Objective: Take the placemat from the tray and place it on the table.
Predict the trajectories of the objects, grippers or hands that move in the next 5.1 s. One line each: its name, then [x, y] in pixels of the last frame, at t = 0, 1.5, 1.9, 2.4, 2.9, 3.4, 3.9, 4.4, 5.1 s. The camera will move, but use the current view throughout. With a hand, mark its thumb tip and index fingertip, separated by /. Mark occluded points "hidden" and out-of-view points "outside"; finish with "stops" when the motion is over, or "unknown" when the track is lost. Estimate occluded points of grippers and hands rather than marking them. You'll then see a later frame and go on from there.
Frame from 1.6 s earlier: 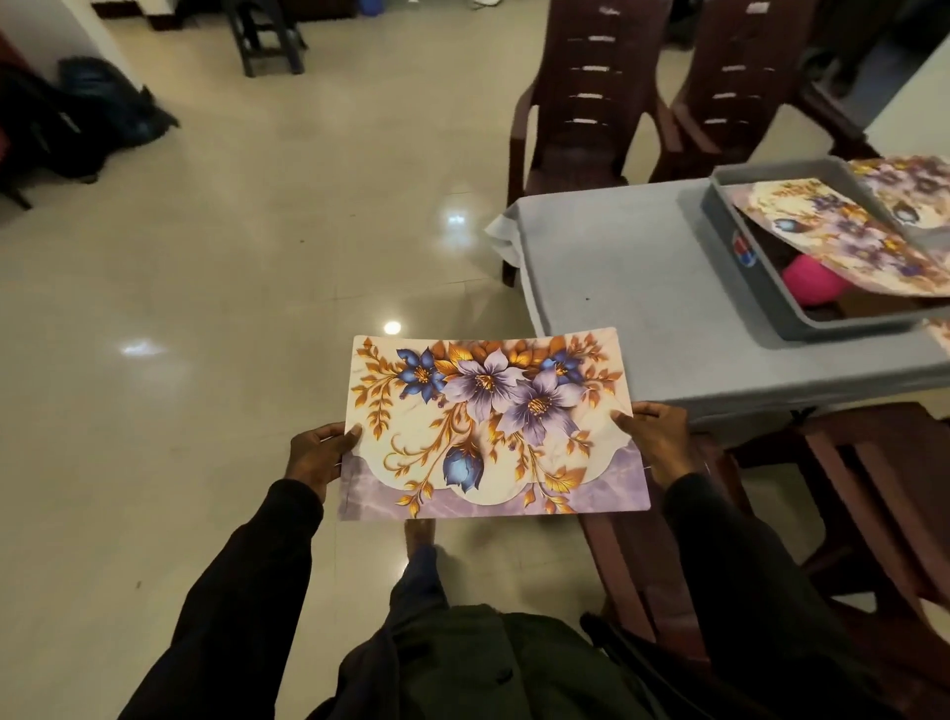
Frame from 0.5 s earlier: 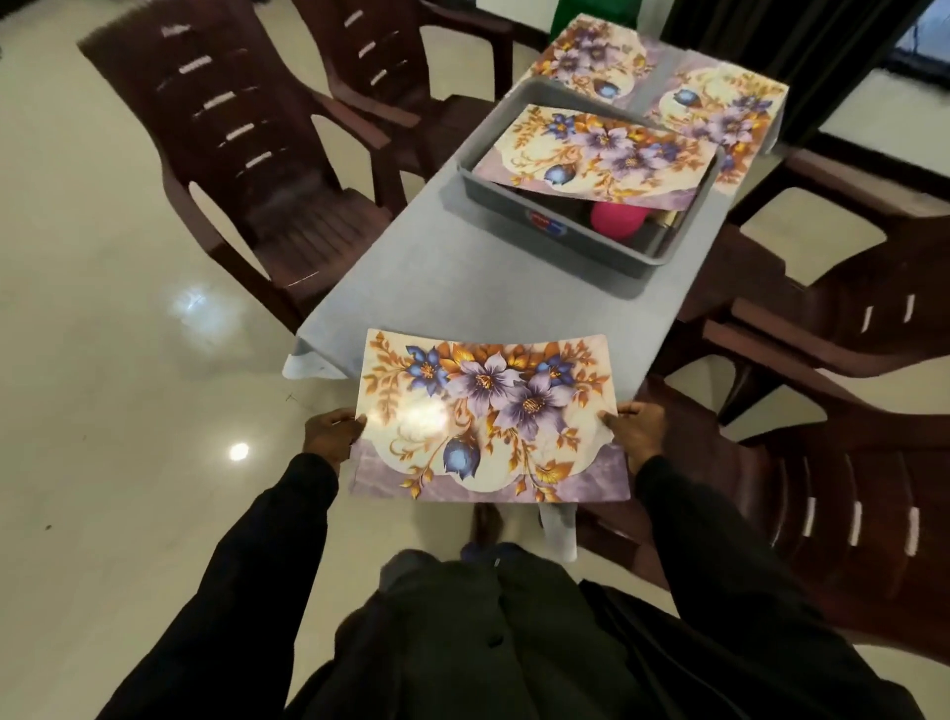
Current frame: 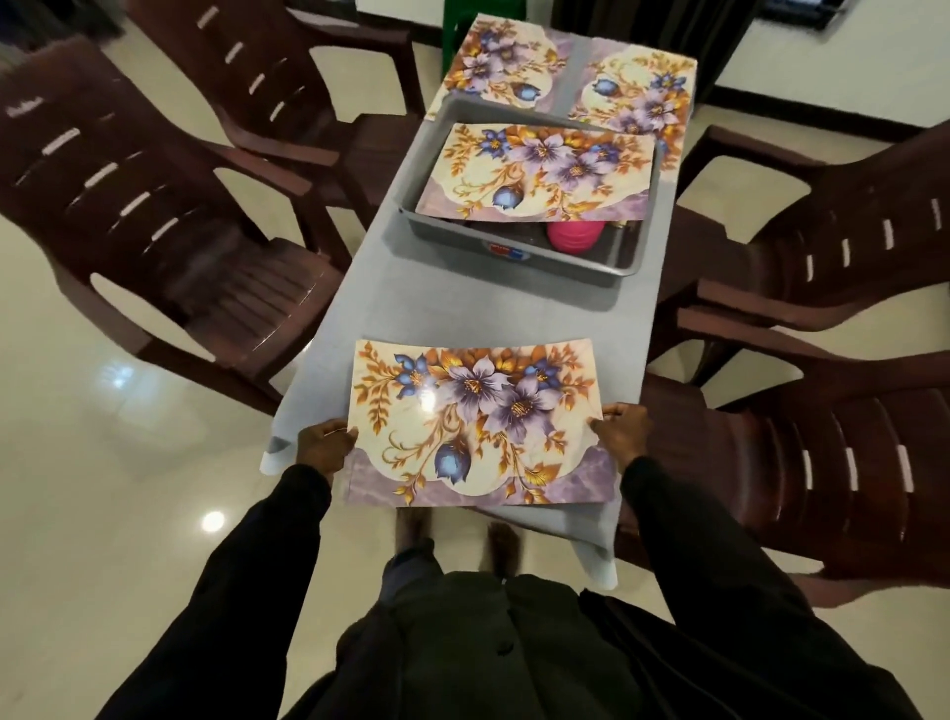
floral placemat: [479, 423] [513, 413] [544, 413] [550, 400] stops
left hand: [359, 430]/[357, 427] [503, 475]/[484, 405] [514, 464]/[524, 397] [493, 529]/[516, 464] [496, 514]/[518, 461] [499, 512]/[521, 459] [490, 517]/[510, 467] [478, 532]/[499, 472] [476, 532]/[494, 477]
right hand: [587, 425]/[594, 423] [523, 531]/[543, 489] [536, 555]/[546, 505] [546, 541]/[546, 490] [560, 545]/[560, 489] [568, 541]/[563, 485] [567, 541]/[565, 486] [559, 549]/[565, 491] [558, 545]/[562, 491]

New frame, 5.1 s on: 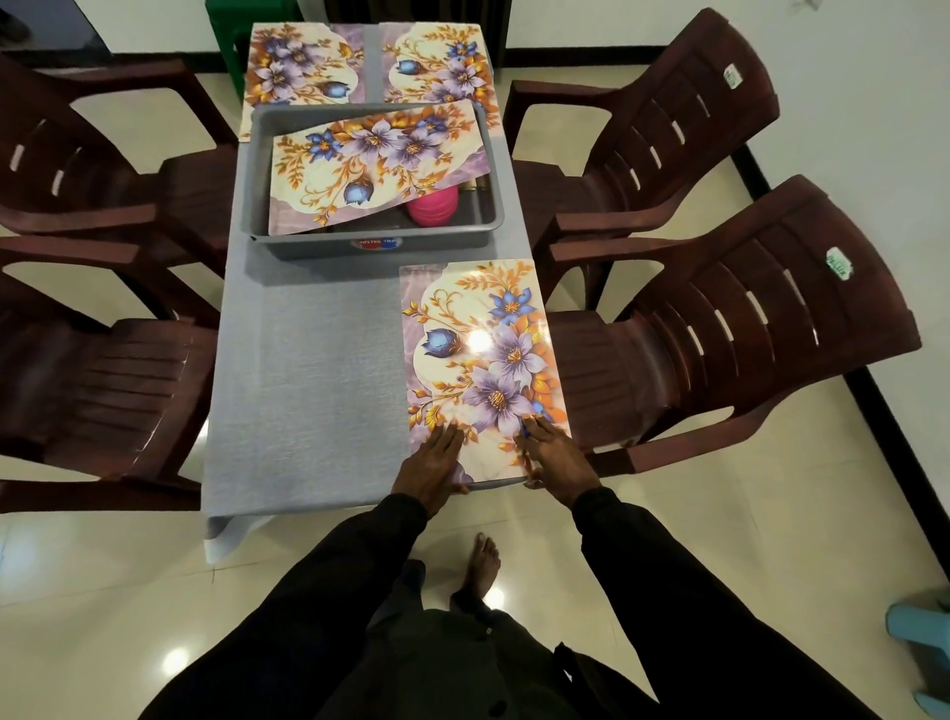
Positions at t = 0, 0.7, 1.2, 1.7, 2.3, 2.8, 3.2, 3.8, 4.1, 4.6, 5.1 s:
floral placemat: [377, 163] [377, 163] [377, 163] [385, 157] [395, 167] [386, 184] [360, 240] [350, 332] [356, 350] [355, 353] [337, 360]
left hand: [459, 513]/[454, 457] [356, 366]/[350, 363] [288, 258]/[284, 268] [284, 191]/[284, 204] [295, 202]/[296, 205] [272, 206]/[264, 201] [234, 268]/[224, 258] [227, 380]/[217, 366] [245, 401]/[233, 388] [231, 396]/[222, 380] [240, 408]/[235, 380]
right hand: [535, 489]/[519, 441] [459, 365]/[455, 357] [444, 261]/[435, 264] [490, 152]/[492, 160] [491, 153]/[500, 151] [488, 181]/[499, 177] [466, 246]/[478, 241] [456, 348]/[471, 342] [462, 357]/[476, 351] [415, 354]/[431, 344] [326, 382]/[385, 341]

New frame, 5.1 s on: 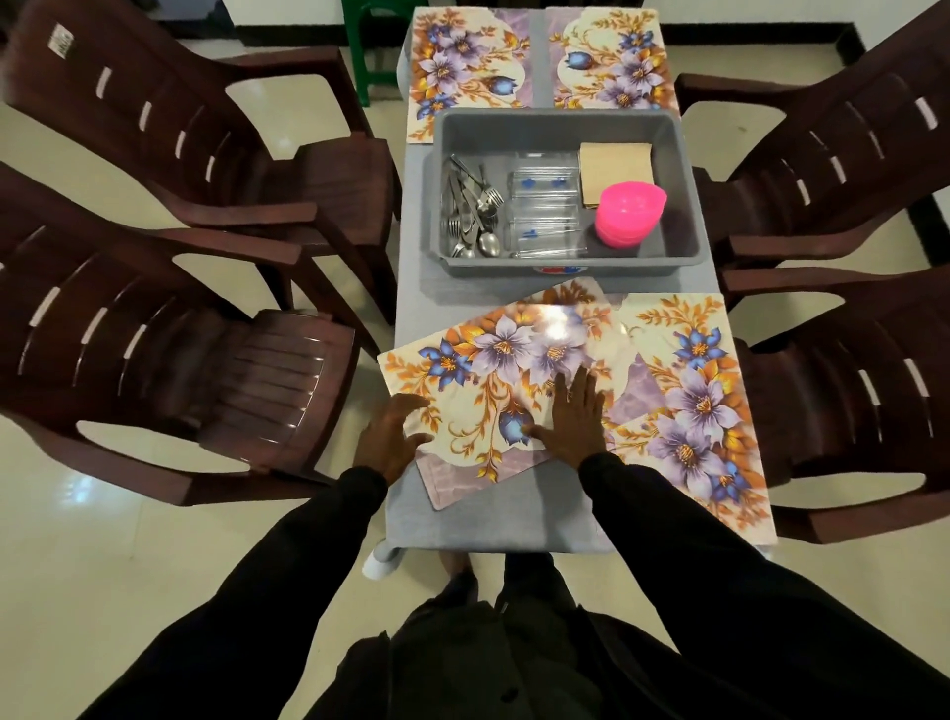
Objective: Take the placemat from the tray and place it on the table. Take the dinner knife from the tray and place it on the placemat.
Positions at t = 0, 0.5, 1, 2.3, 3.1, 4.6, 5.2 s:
floral placemat: [512, 390] [506, 402] [473, 428] [481, 415] stops
left hand: [429, 440]/[423, 409] [434, 492]/[440, 434] [440, 511]/[441, 449] [424, 550]/[438, 486] [419, 552]/[433, 492] [431, 525]/[428, 491] [409, 372]/[408, 380]
right hand: [514, 421]/[564, 376] [528, 440]/[551, 390] [515, 446]/[505, 392] [524, 559]/[518, 502] [519, 553]/[511, 495] [507, 516]/[511, 481] [514, 381]/[504, 380]

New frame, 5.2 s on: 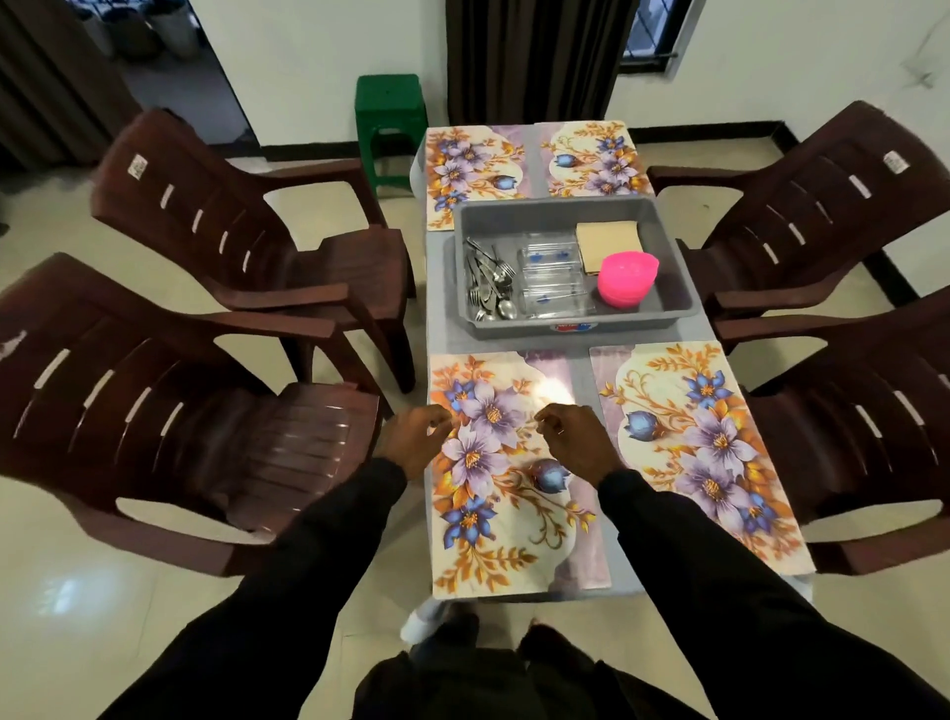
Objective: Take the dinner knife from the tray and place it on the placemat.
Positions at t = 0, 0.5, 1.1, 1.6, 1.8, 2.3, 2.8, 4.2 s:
steel dinner knife: hidden hidden hidden hidden hidden hidden [492, 252] [466, 293]
left hand: [455, 419]/[451, 429] [468, 332]/[466, 339] [497, 300]/[497, 301] [473, 283]/[474, 282] [466, 279]/[466, 278] [468, 278]/[467, 276] [469, 273]/[465, 266] [470, 288]/[469, 287]
right hand: [547, 423]/[538, 424] [593, 334]/[583, 341] [579, 311]/[572, 292] [519, 287]/[511, 287] [500, 303]/[487, 285] [500, 289]/[489, 286] [490, 243]/[492, 240] [477, 263]/[480, 260]

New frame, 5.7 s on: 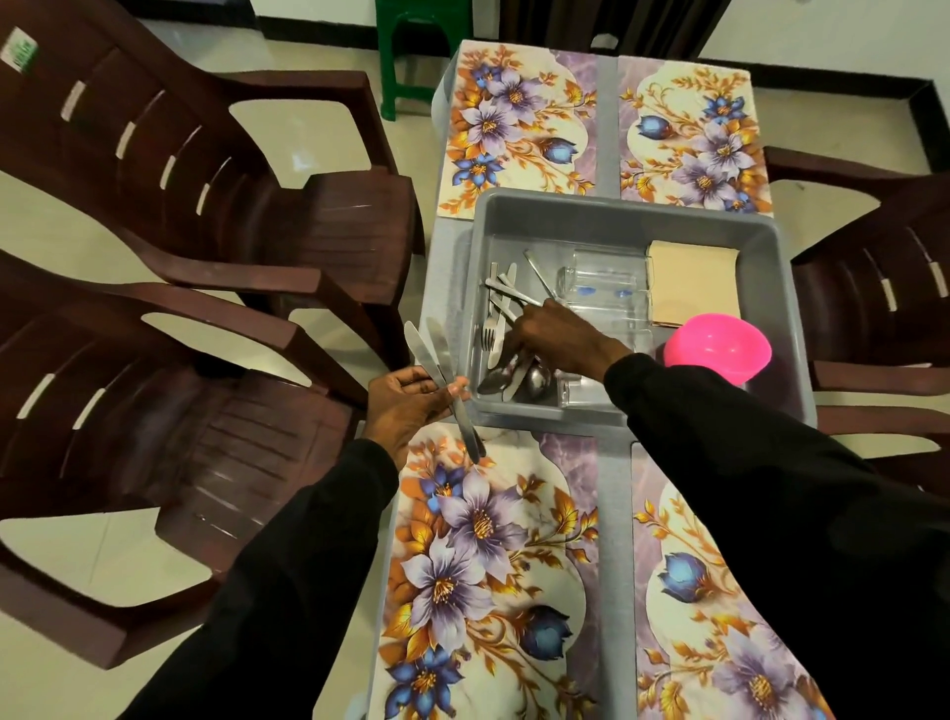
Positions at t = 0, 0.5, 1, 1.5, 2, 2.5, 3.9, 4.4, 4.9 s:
steel dinner knife: [444, 389] [447, 389] [450, 390] [451, 388] [458, 387] [429, 394] [434, 395] [448, 424] [428, 538]
steel dinner knife: [454, 389] [456, 390] [462, 391] [463, 391] [473, 384] [447, 389] [451, 389] [470, 418] [455, 529]
steel dinner knife: hidden hidden hidden [506, 323] [467, 389] [436, 397] [442, 395] [457, 425] [439, 535]
steel dinner knife: hidden hidden hidden hidden hidden hidden [513, 319] [518, 403] [489, 530]
left hand: [460, 387]/[449, 381] [466, 388]/[454, 382] [471, 388]/[459, 379] [463, 386]/[458, 379] [477, 391]/[464, 378] [450, 396]/[435, 388] [451, 398]/[435, 381] [470, 433]/[460, 411] [447, 549]/[446, 529]
right hand: [523, 351]/[504, 353] [518, 361]/[512, 357] [531, 350]/[517, 345] [512, 330]/[515, 321] [474, 361]/[478, 358] [508, 348]/[493, 322] [521, 322]/[512, 316] [518, 388]/[518, 388] [485, 509]/[481, 508]

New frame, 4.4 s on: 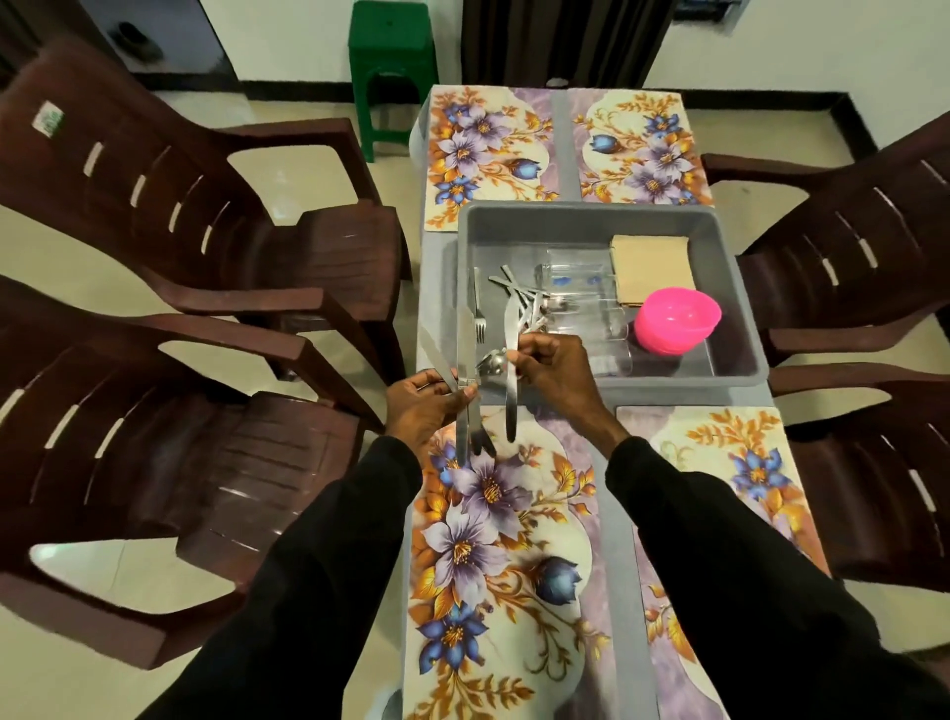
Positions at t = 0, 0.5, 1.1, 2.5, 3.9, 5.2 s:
steel dinner knife: [454, 390] [447, 485] [304, 634] outside outside outside
steel dinner knife: [472, 383] [469, 474] [332, 606] outside outside outside
steel dinner knife: [462, 390] [455, 482] [318, 620] outside outside outside
steel dinner knife: [512, 368] [498, 472] [396, 594] outside outside outside
left hand: [473, 395]/[463, 379] [464, 492]/[461, 475] [330, 634]/[330, 600] outside outside outside
right hand: [511, 355]/[510, 355] [493, 455]/[490, 454] [391, 573]/[386, 573] outside outside outside

